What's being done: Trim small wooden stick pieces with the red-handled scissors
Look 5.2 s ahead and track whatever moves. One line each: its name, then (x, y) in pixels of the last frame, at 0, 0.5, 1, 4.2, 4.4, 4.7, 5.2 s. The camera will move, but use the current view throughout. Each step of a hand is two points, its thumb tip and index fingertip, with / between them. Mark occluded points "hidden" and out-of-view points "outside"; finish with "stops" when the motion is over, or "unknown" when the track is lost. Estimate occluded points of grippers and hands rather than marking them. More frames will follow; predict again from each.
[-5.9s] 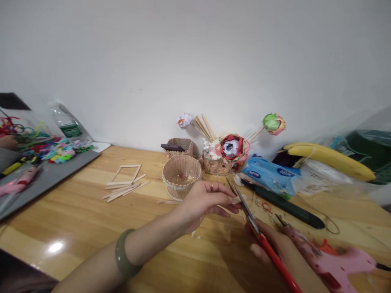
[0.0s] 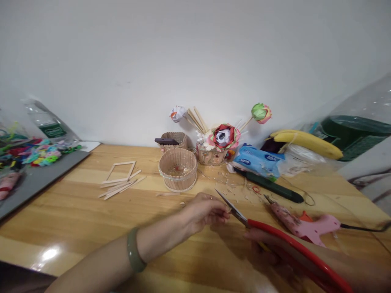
red-handled scissors: hidden (250, 226) hidden hidden (260, 186) (270, 192) (266, 194)
small wooden stick piece: (229, 210) (228, 213) (220, 220) hidden hidden (237, 193) (237, 193)
left hand: (230, 208)/(230, 210) (228, 211)/(229, 213) (226, 220)/(223, 221) (235, 198)/(237, 199) (234, 199)/(237, 196) (237, 199)/(234, 195) (237, 193)/(234, 191)

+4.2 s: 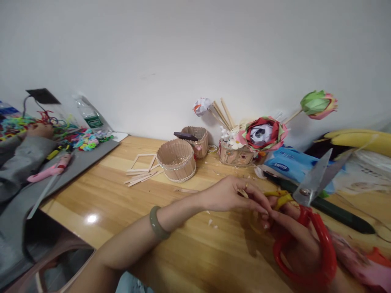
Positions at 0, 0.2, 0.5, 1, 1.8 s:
red-handled scissors: hidden (310, 205) (325, 215) (317, 216) (311, 215)
left hand: (269, 213)/(271, 214) (267, 214)/(272, 211) (272, 215)/(267, 208) (273, 207)/(267, 204) (270, 218)/(263, 214)

